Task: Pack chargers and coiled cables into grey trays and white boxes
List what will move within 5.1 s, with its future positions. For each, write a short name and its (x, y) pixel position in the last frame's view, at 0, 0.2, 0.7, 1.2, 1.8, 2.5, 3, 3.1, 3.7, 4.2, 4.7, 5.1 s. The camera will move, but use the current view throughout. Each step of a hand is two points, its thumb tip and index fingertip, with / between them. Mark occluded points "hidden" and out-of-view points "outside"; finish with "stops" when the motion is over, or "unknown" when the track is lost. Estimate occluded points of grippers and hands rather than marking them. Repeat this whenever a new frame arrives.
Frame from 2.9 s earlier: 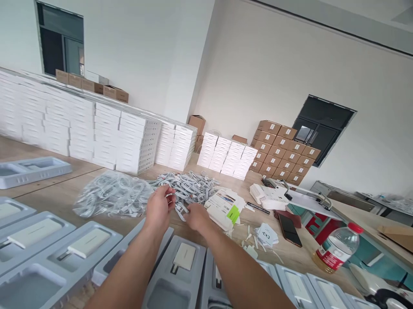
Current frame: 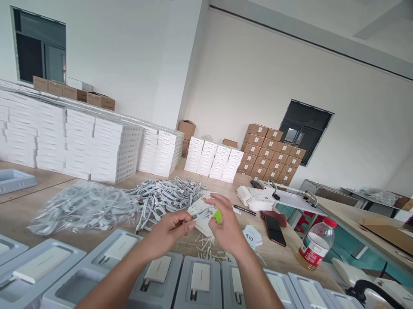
coiled white cable: (201, 213) (196, 214) (194, 223) (194, 218) (194, 216) (193, 221) (285, 255) (372, 299) outside hidden hidden hidden
coiled white cable: hidden hidden hidden hidden hidden hidden hidden hidden hidden hidden (164, 237) (179, 210)
left hand: (196, 220)/(187, 234) (194, 220)/(193, 224) (197, 222)/(198, 227) (192, 219)/(198, 218) (194, 216)/(197, 220) (192, 218)/(199, 207) (200, 214)/(201, 201) (199, 218)/(200, 205) (189, 205)/(189, 200) (164, 225)/(158, 232) (151, 238)/(161, 233) (176, 215)/(180, 208)
right hand: (214, 218)/(205, 202) (214, 216)/(203, 205) (203, 216)/(195, 217) (204, 218)/(202, 222) (199, 211)/(200, 216) (202, 219)/(203, 221) (299, 256)/(297, 256) (387, 299)/(383, 300) outside (279, 269)/(275, 264) (208, 239)/(199, 231) (197, 224)/(202, 207)

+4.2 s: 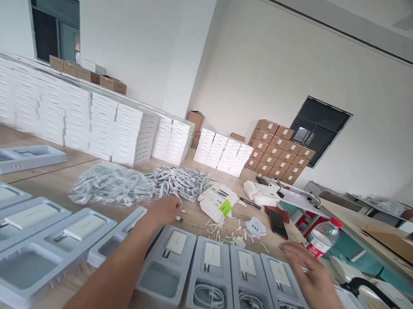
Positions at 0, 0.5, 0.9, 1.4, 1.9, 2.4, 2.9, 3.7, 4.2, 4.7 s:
coiled white cable: hidden (177, 217) (191, 195) (208, 202) (213, 200) (209, 195) (209, 197) (207, 203) (206, 198) (208, 197)
left hand: (178, 206)/(174, 212) (166, 216)/(175, 213) (191, 199)/(194, 193) (209, 199)/(208, 196) (207, 202)/(203, 213) (208, 190)/(195, 205) (207, 193)/(197, 207) (213, 203)/(210, 200) (208, 201)/(206, 203) (207, 204)/(207, 205)
right hand: (284, 253)/(279, 250) (231, 219)/(223, 212) (213, 207)/(216, 194) (219, 199)/(217, 199) (225, 197)/(222, 195) (222, 200)/(221, 205) (220, 194)/(218, 200) (220, 200)/(216, 200) (217, 200)/(216, 203) (218, 196)/(214, 201)

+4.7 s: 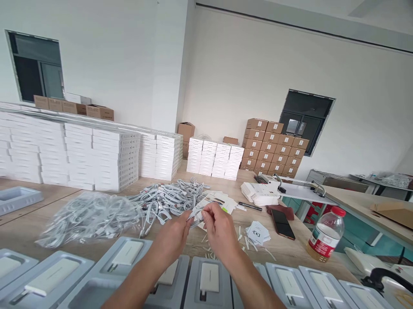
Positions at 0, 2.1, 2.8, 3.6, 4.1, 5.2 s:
coiled white cable: (197, 212) outside outside stops
coiled white cable: hidden hidden (166, 223) (186, 212) (185, 220) (169, 223)
right hand: (206, 210)/(202, 217) outside (171, 225)/(169, 221) (201, 221)/(200, 207) (204, 219)/(205, 212) (193, 234)/(189, 227)

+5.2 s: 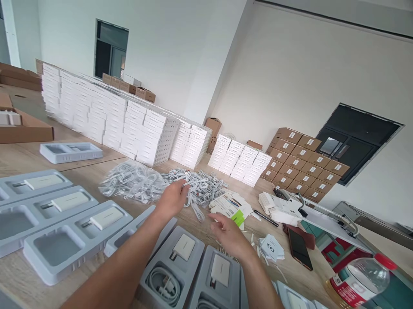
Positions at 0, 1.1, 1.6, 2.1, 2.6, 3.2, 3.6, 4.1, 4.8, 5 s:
coiled white cable: (194, 204) (218, 208) (221, 212) (220, 207) (222, 211) (217, 216) (220, 212) (220, 211) stops
left hand: (188, 185)/(189, 189) (213, 201)/(208, 217) (218, 205)/(209, 218) (217, 201)/(205, 216) (219, 213)/(216, 213) (219, 213)/(218, 221) (218, 209)/(221, 213) (211, 216)/(220, 219) (220, 217)/(225, 219) (216, 217)/(223, 213)
right hand: (214, 221)/(209, 214) (233, 207)/(227, 207) (231, 204)/(229, 211) (227, 205)/(227, 207) (230, 213)/(226, 206) (225, 213)/(222, 213) (225, 217)/(224, 224) (227, 204)/(226, 214) (227, 206)/(227, 207) (226, 207)/(224, 198)

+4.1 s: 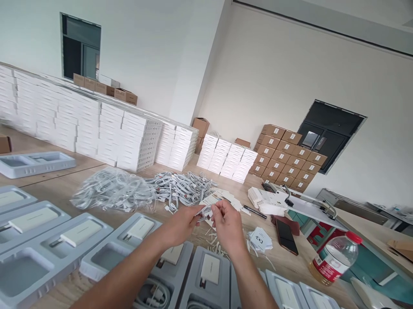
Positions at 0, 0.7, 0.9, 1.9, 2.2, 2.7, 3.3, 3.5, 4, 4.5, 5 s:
coiled white cable: (206, 212) (205, 212) (205, 209) (120, 253) (117, 260) (117, 267) (106, 260) stops
coiled white cable: hidden hidden hidden (206, 226) (206, 226) (206, 226) (195, 224) (201, 211) (227, 219) (218, 218) (208, 209)
left hand: (197, 218)/(207, 220) (206, 218)/(212, 219) (202, 219)/(209, 213) (110, 260)/(123, 255) (101, 285)/(119, 271) (111, 281)/(121, 272) (190, 226)/(186, 226) (188, 213)/(189, 215) (207, 234)/(207, 239) (207, 212)/(209, 227) (202, 203)/(196, 219)
right hand: (213, 204)/(213, 214) (213, 207)/(214, 207) (212, 208)/(210, 198) (250, 218)/(243, 197) (257, 222)/(247, 201) (259, 225)/(249, 204) (261, 233)/(250, 208) (253, 234)/(242, 209) (238, 199)/(243, 184) (226, 204)/(229, 201) (223, 208)/(219, 210)

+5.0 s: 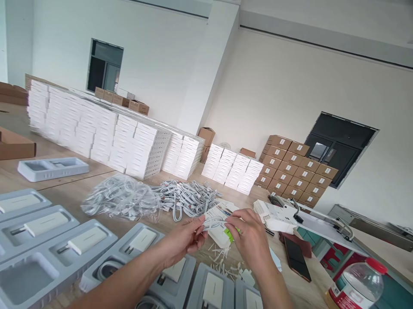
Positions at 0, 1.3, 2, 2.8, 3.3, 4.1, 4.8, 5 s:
coiled white cable: (215, 222) (210, 224) (210, 221) (208, 223) (207, 225) (86, 255) outside outside
left hand: (208, 215)/(201, 232) (209, 216)/(207, 229) (211, 222)/(211, 217) (203, 221)/(203, 233) (210, 220)/(208, 233) (83, 235)/(93, 232) outside/(26, 280) outside/(26, 286)
right hand: (229, 221)/(225, 224) (218, 219)/(215, 227) (221, 223)/(216, 219) (218, 221)/(218, 229) (216, 220)/(217, 221) (246, 222)/(242, 209) (241, 231)/(236, 216) (239, 233)/(233, 218)

